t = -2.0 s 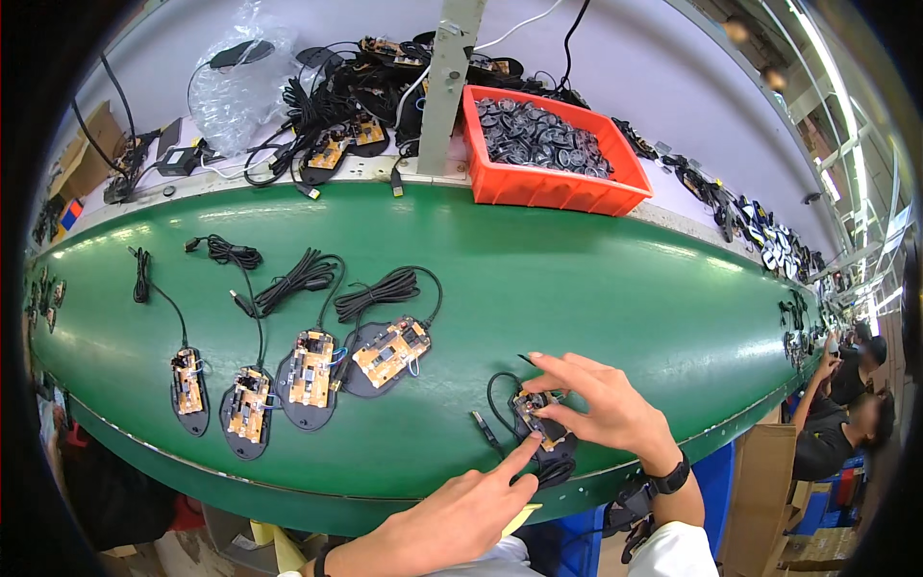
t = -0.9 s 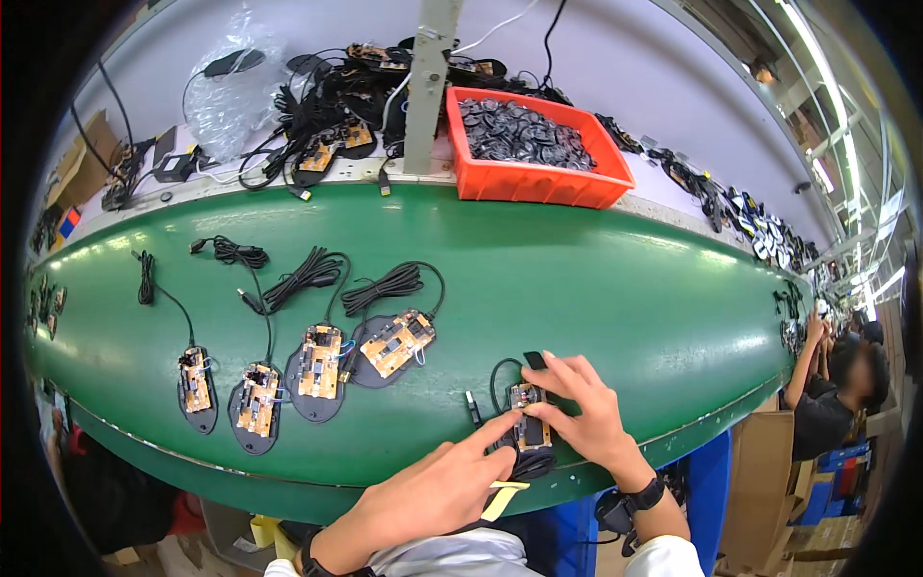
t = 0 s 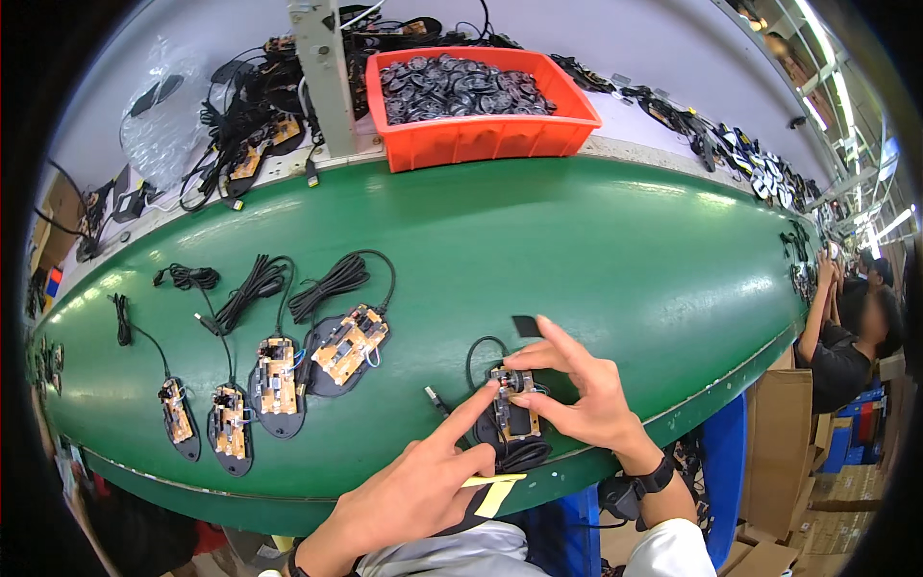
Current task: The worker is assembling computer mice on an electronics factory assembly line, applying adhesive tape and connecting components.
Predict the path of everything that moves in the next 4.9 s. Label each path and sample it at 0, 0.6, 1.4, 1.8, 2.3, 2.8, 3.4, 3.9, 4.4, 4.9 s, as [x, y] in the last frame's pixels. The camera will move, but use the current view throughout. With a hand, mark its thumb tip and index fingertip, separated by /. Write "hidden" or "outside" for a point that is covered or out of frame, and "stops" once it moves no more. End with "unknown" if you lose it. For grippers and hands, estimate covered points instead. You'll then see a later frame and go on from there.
wired mouse base with circuit board: [515, 405] [523, 404] [568, 300] stops
wired mouse base with circuit board: [348, 348] [348, 348] [381, 364] [376, 392] [372, 395] [383, 389] [388, 388] [400, 384] [369, 413] [402, 395]
yellow backing sheet with black tape: [486, 498] [484, 497] [287, 521] [273, 505] [380, 520] [385, 511] [393, 506] [396, 504] [370, 499] [407, 494]
small black tape piece: [526, 326] [522, 325] [316, 286] [336, 338] [374, 382] [384, 404] [399, 401] hidden hidden hidden
left hand: [478, 493]/[481, 478] [480, 490]/[482, 478] [282, 500]/[266, 494] [265, 483]/[253, 476] [369, 511]/[368, 496] [371, 502]/[373, 483] [384, 492]/[382, 478] [383, 491]/[385, 475] [364, 487]/[356, 474] [395, 483]/[401, 470]
right hand: [519, 393]/[535, 313] [521, 391]/[529, 312] [384, 383]/[351, 270] [391, 370]/[376, 316] [410, 393]/[403, 379] [407, 396]/[403, 384] [419, 399]/[410, 383] [431, 380]/[435, 314] [482, 179]/[477, 150] [501, 104]/[502, 90]

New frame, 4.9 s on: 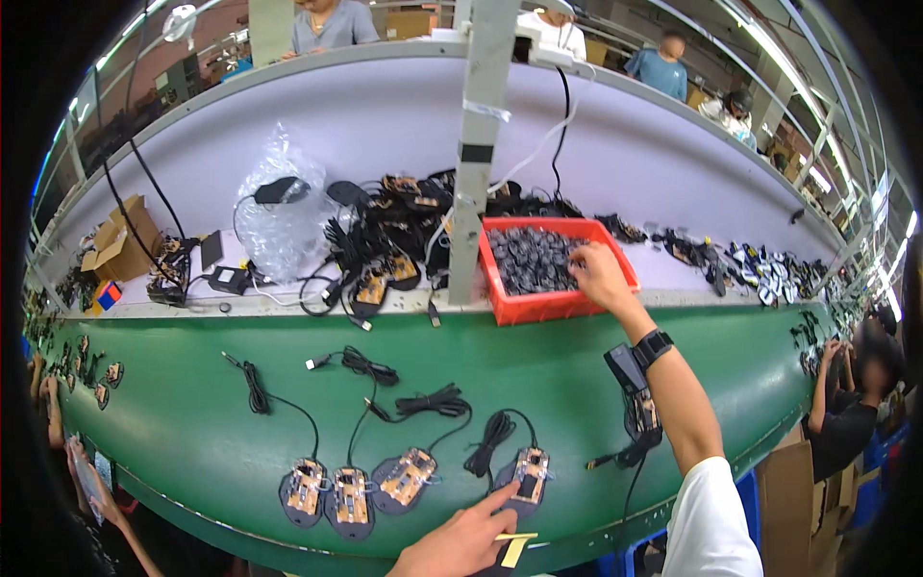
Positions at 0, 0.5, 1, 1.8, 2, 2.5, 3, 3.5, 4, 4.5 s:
wired mouse base with circuit board: [528, 479] [540, 480] [543, 480] [585, 442] stops
wired mouse base with circuit board: [405, 479] [405, 479] [405, 479] [405, 479] [413, 491] [439, 496] [451, 497] [464, 497] [470, 495] [479, 497]
wired mouse base with circuit board: [349, 501] [349, 501] [349, 501] [331, 482] [325, 482] stops
yellow backing sheet with black tape: [508, 551] [513, 557] [514, 558] [368, 550] [352, 551] [442, 566] outside [474, 572] [477, 570] [479, 566]
mouse scroll wheel: [575, 261] [551, 458] [552, 459] [587, 423] stops
mouse scroll wheel: hidden hidden hidden hidden hidden [556, 271] [475, 468] [485, 473] [485, 470] [493, 473]
left hand: [498, 544]/[506, 534] [507, 545]/[512, 535] [510, 543]/[515, 533] [360, 534]/[350, 528] [347, 537]/[339, 532] [430, 570]/[428, 565] outside/[453, 567] [471, 568]/[470, 554] [474, 564]/[472, 552] [473, 558]/[476, 547]
right hand: [571, 271]/[572, 259] [551, 468]/[550, 454] [558, 469]/[555, 458] [464, 483]/[455, 444] [437, 496]/[416, 468] [552, 272]/[557, 265] [495, 481]/[477, 474] [491, 491]/[474, 457] [499, 474]/[485, 467] [502, 482]/[491, 464]

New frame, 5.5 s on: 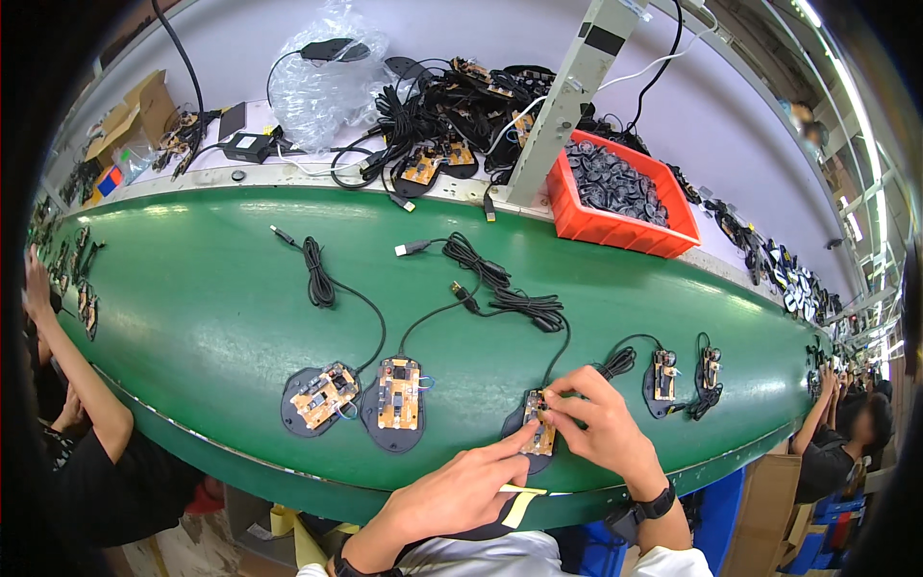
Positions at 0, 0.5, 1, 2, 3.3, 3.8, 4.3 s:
yellow backing sheet with black tape: [511, 509] [471, 548] [406, 567] [390, 562] [506, 514] [504, 511] [499, 506]
small black tape piece: hidden [482, 532] [463, 576] [440, 575] [573, 424] [546, 431] [545, 429]
left hand: [508, 497]/[510, 485] [458, 557]/[469, 557] outside outside [511, 505]/[504, 494] [509, 500]/[499, 488] [506, 496]/[495, 482]
right hand: [550, 418]/[547, 399] [505, 530]/[484, 494] outside/[448, 568] outside/[443, 566] [577, 444]/[583, 448] [555, 471]/[562, 465] [554, 469]/[560, 462]

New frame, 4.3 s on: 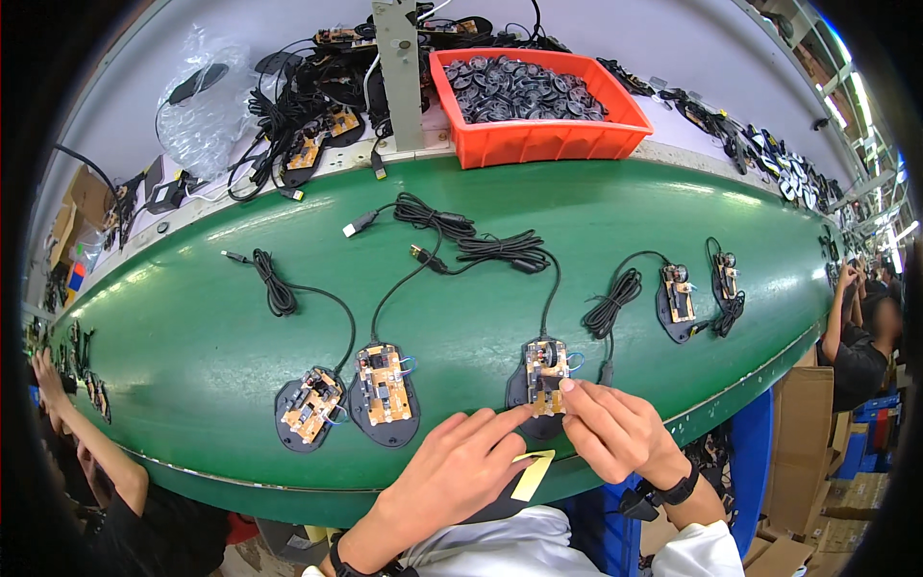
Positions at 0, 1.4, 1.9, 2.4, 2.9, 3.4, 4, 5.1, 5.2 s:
wired mouse base with circuit board: [310, 407] [310, 407] [310, 407] [310, 407] [310, 407] [310, 407] [310, 407] [212, 390] [211, 388]
yellow backing sheet with black tape: [521, 480] [512, 486] [510, 487] [509, 487] [523, 493] [523, 491] [473, 498] [289, 466] [290, 465]
small black tape piece: [551, 382] [544, 393] [545, 394] [544, 396] [546, 402] [547, 400] [542, 414] hidden hidden
left hand: [526, 466]/[509, 455] [520, 467]/[498, 455] [517, 468]/[498, 454] [516, 469]/[498, 453] [533, 474]/[511, 458] [533, 469]/[512, 451] [477, 486]/[458, 471] [278, 437]/[254, 439] [280, 435]/[256, 437]
right hand: [572, 425]/[577, 416] [565, 439]/[571, 430] [564, 441]/[569, 429] [563, 442]/[564, 429] [570, 405]/[569, 388] [557, 384]/[563, 370] [582, 391]/[580, 379] [569, 407]/[569, 385] [571, 405]/[570, 384]

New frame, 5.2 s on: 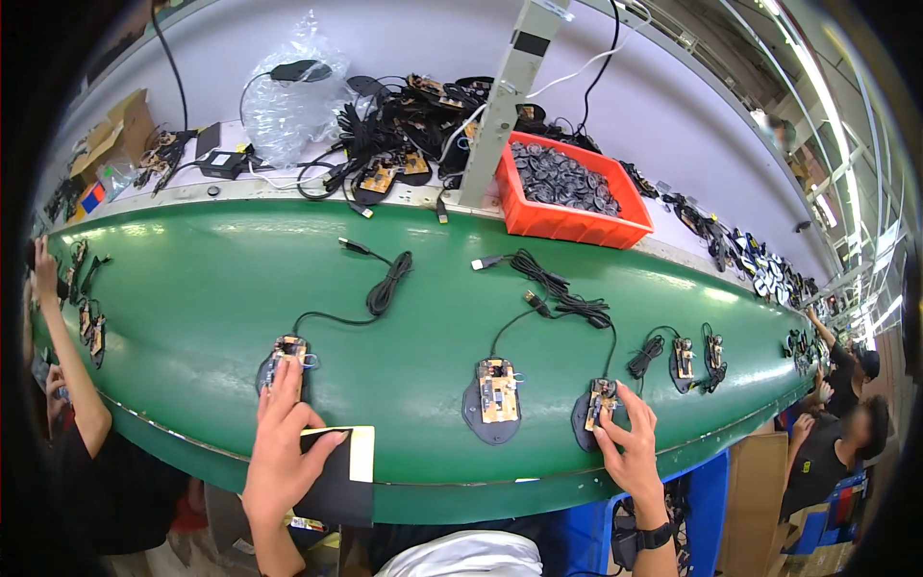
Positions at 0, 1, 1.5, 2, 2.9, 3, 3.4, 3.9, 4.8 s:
wired mouse base with circuit board: [598, 410] [599, 383] [629, 383] stops
wired mouse base with circuit board: [496, 397] [507, 390] [452, 414] [455, 404] [467, 411] [469, 411] [475, 411] [482, 413] [493, 411]
wired mouse base with circuit board: [286, 369] [270, 385] stops
yellow backing sheet with black tape: [342, 470] [496, 495] [471, 497] [462, 503] [467, 502] [467, 504] [473, 502] [476, 502] [420, 501]
mouse scroll wheel: hidden hidden hidden [564, 177] [479, 383] [481, 385] [486, 387] [493, 388] [509, 387]
left hand: [332, 438]/[308, 434] [512, 464]/[499, 447] [473, 479]/[451, 468] [468, 484]/[446, 472] [478, 479]/[452, 465] [478, 480]/[451, 466] [484, 478]/[459, 465] [489, 480]/[465, 465] [416, 470]/[413, 478]
right hand: [599, 433]/[601, 416] [605, 401]/[609, 398] [560, 207]/[561, 198] [557, 183]/[568, 167] [474, 397]/[478, 371] [475, 400]/[478, 375] [486, 402]/[486, 382] [492, 400]/[490, 367] [447, 491]/[443, 480]

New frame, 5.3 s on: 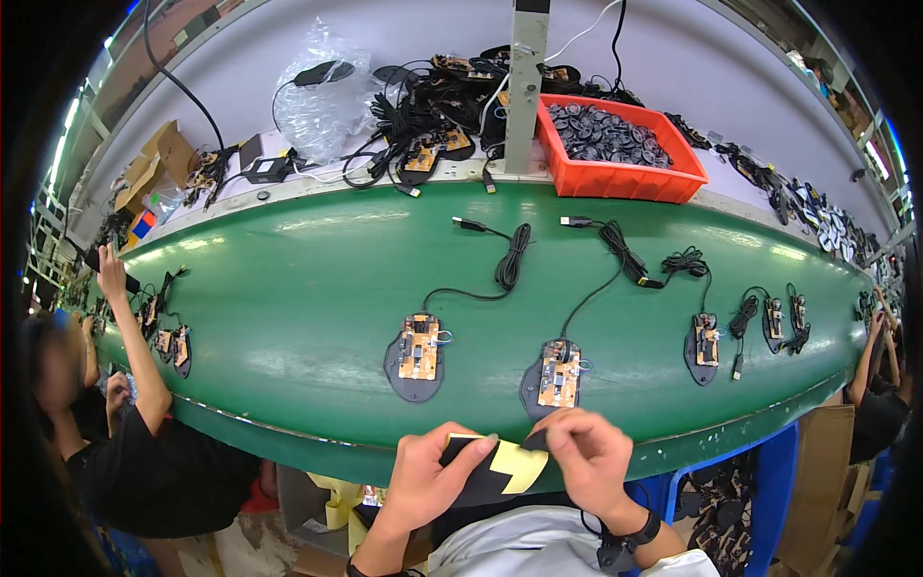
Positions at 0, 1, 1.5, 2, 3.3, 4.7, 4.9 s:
wired mouse base with circuit board: [557, 379] [566, 374] [570, 376] [579, 375] [629, 335] stops
wired mouse base with circuit board: [417, 353] [417, 353] [417, 353] [417, 353] [494, 372] [510, 369] [511, 367]
yellow backing sheet with black tape: [490, 469] [561, 472] [567, 472] [573, 474] [514, 461] [521, 463] [524, 464]
small black tape piece: [535, 441] [575, 384] [580, 384] [586, 380] [635, 343] stops
mouse scroll wheel: hidden hidden hidden hidden [615, 165] [508, 341] [511, 342]
left hand: [485, 434]/[477, 442] [561, 452]/[540, 444] [572, 447]/[546, 438] [578, 450]/[551, 444] [502, 440]/[488, 426] [523, 430]/[496, 426] [525, 429]/[499, 426]
right hand: [542, 442]/[544, 434] [569, 391]/[571, 379] [577, 393]/[578, 381] [583, 386]/[602, 337] [615, 168]/[623, 167] [514, 360]/[496, 336] [520, 359]/[499, 315]

